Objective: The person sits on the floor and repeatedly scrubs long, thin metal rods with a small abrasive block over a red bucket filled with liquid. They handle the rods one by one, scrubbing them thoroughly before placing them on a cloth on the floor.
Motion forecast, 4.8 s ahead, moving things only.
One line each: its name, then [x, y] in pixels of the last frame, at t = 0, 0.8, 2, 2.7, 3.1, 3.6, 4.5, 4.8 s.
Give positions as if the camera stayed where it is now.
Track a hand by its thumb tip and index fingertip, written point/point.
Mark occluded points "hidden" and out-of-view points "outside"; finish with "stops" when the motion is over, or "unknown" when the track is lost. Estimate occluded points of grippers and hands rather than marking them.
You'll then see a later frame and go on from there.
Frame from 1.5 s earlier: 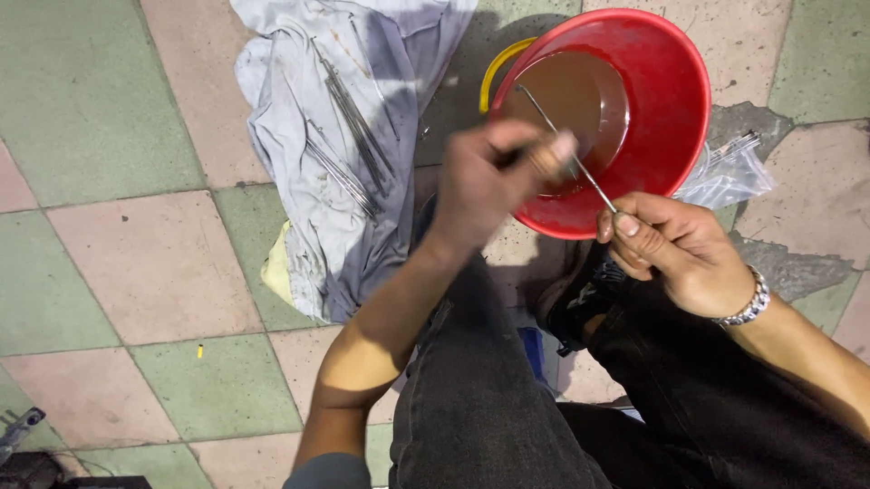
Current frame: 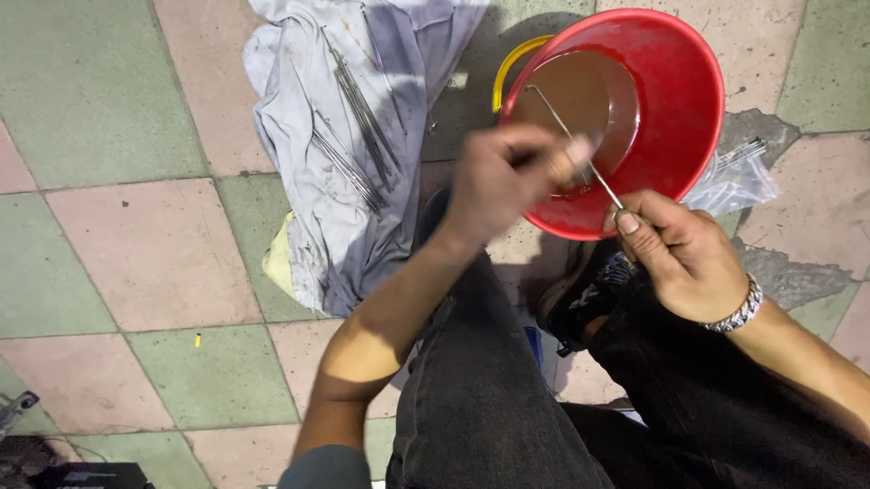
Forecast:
small dark abrasive block: [551, 160] [546, 151] [553, 149] [568, 174] [568, 177] [556, 148] [578, 174] [578, 164]
thin metal rod with hooked end: [578, 148] [577, 146] [574, 143] [576, 142] [576, 145] [586, 144] [586, 128] [593, 133]
left hand: [586, 154]/[579, 169] [577, 147]/[577, 151] [575, 151]/[571, 155] [603, 182]/[595, 182] [604, 178]/[592, 188] [580, 155]/[577, 151] [614, 175]/[607, 176] [612, 162]/[601, 174]
right hand: [623, 222]/[610, 230] [636, 215]/[629, 206] [639, 210]/[630, 193] [650, 213]/[633, 195] [657, 211]/[632, 194] [656, 201]/[641, 198] [617, 223]/[602, 238] [621, 224]/[599, 238]

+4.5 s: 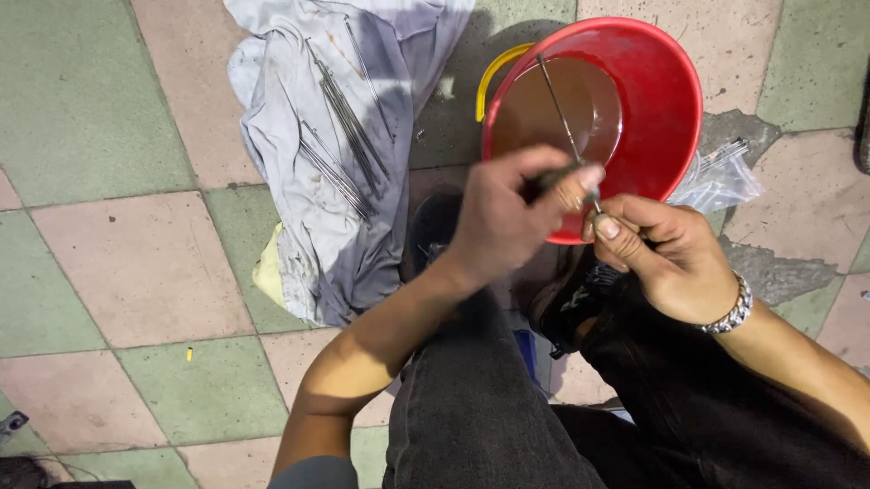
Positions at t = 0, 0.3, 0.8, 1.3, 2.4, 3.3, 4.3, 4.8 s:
small dark abrasive block: [560, 182] [560, 172] [533, 146] [529, 159] [554, 189] [550, 192] [540, 170] [555, 193]
thin metal rod with hooked end: [568, 136] [575, 140] [571, 144] stops
left hand: [596, 182]/[589, 183] [593, 169]/[583, 181] [567, 138]/[562, 130] [563, 155]/[562, 158] [592, 188]/[589, 187] [588, 190]/[585, 202] [577, 169]/[576, 164] [590, 195]/[587, 199]

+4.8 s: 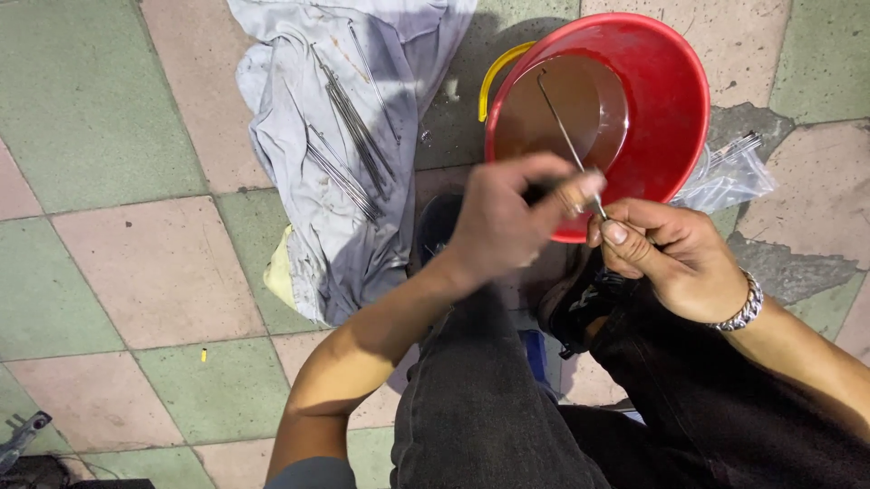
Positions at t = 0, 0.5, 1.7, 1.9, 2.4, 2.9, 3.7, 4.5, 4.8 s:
small dark abrasive block: [557, 190] [553, 173] [509, 119] [541, 169] [555, 181] [535, 154] [534, 163] [558, 178] [546, 166]
thin metal rod with hooked end: [571, 147] [565, 142] [558, 152] [561, 145] [572, 144] [567, 144] [553, 154] [563, 144] [560, 146]
left hand: [593, 191]/[590, 196] [583, 163]/[569, 181] [541, 111]/[541, 107] [576, 164]/[572, 165] [596, 181]/[587, 189] [565, 159]/[561, 145] [569, 175]/[559, 173] [593, 187]/[574, 196] [585, 170]/[574, 173]
right hand: [609, 234]/[590, 248] [586, 227]/[590, 223] [582, 238]/[586, 240] [599, 219]/[576, 220] [613, 222]/[594, 239] [609, 225]/[590, 243] [599, 236]/[576, 247] [594, 223]/[597, 248] [594, 221]/[595, 231]

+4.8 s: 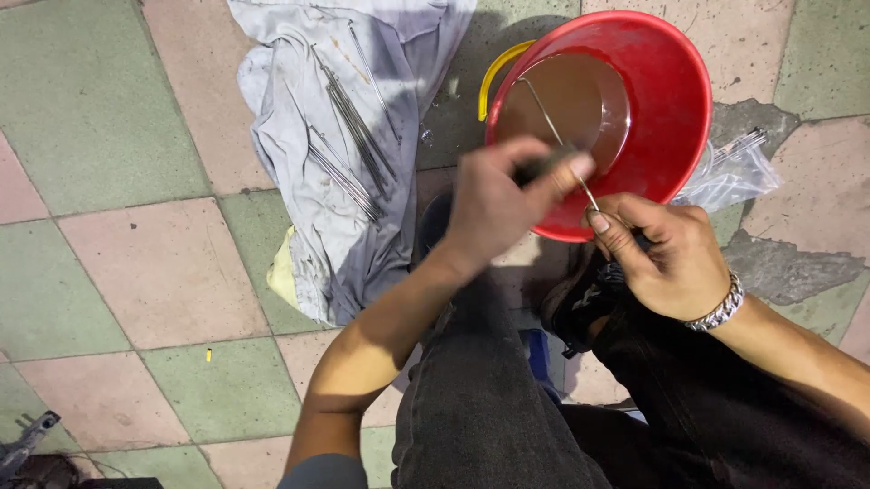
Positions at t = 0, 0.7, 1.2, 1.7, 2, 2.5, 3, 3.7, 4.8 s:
small dark abrasive block: [548, 166] [537, 138] [541, 168] [565, 181] [559, 178] [512, 123] [566, 187] [545, 172] hidden
left hand: [587, 170]/[576, 173] [574, 146]/[560, 157] [575, 183]/[567, 183] [604, 200]/[598, 207] [591, 190]/[578, 204] [549, 124]/[539, 134] [605, 196]/[581, 214] [579, 185]/[572, 188] [574, 152]/[571, 161]
right hand: [597, 221]/[598, 231] [594, 217]/[601, 250] [605, 231]/[583, 251] [615, 226]/[594, 244] [615, 233]/[590, 250] [592, 236]/[595, 256] [598, 229]/[607, 234] [595, 237]/[602, 257] [634, 217]/[606, 235]

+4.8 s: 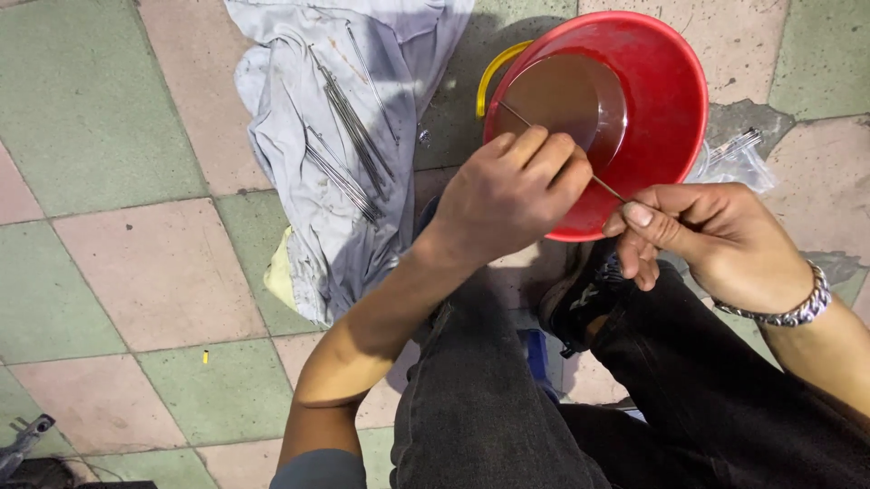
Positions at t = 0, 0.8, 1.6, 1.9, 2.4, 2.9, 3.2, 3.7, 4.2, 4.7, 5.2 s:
small dark abrasive block: hidden [542, 144] [504, 118] [514, 122] [603, 119] [625, 173] [633, 166] [513, 68] [524, 120] [550, 149] [555, 168]
thin metal rod with hooked end: [564, 155] [562, 137] [560, 146] [561, 152] [649, 161] [604, 154] [598, 159] [598, 149] [591, 146] [584, 143] [558, 120]
left hand: [571, 152]/[568, 161] [563, 165]/[556, 152] [533, 117]/[535, 117] [538, 122]/[534, 118] [642, 111]/[629, 125] [677, 175]/[653, 171] [687, 165]/[659, 166] [538, 54]/[524, 59] [567, 108]/[552, 108] [586, 130]/[589, 109] [599, 154]/[594, 149]
right hand: [631, 217]/[604, 235] [616, 218]/[602, 232] [613, 221]/[597, 235] [614, 223]/[595, 242] [684, 225]/[666, 246] [646, 208]/[632, 202] [653, 208]/[635, 202] [647, 199]/[637, 191] [578, 160]/[584, 158] [619, 206]/[606, 183] [578, 194]/[576, 174]

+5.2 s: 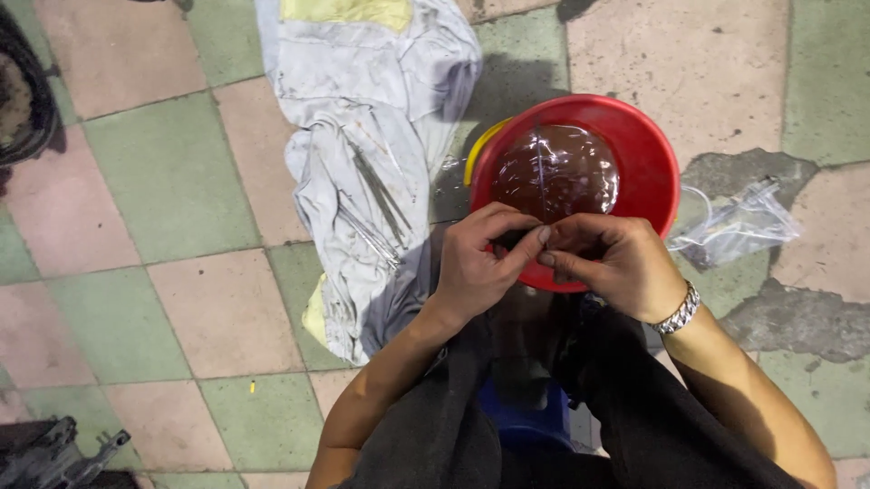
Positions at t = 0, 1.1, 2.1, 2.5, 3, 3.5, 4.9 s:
small dark abrasive block: [511, 239] [359, 256] [357, 255] [367, 239] [350, 250] [414, 256] [444, 255]
thin metal rod with hooked end: [541, 187] [394, 154] stops
small bunch of thin metal rods: [369, 233] [369, 233] [369, 233] [366, 227] [365, 230] [438, 218] [471, 219]
left hand: [548, 228]/[544, 223] [377, 244]/[357, 241] [367, 241]/[361, 242] [381, 235]/[378, 239] [372, 236]/[366, 244] [458, 245]/[447, 240] [481, 249]/[478, 233]
right hand: [545, 258]/[544, 240] [523, 273]/[518, 249] [522, 275]/[519, 249] [523, 275]/[520, 251] [525, 273]/[522, 250] [470, 293]/[459, 270] [491, 282]/[475, 280]

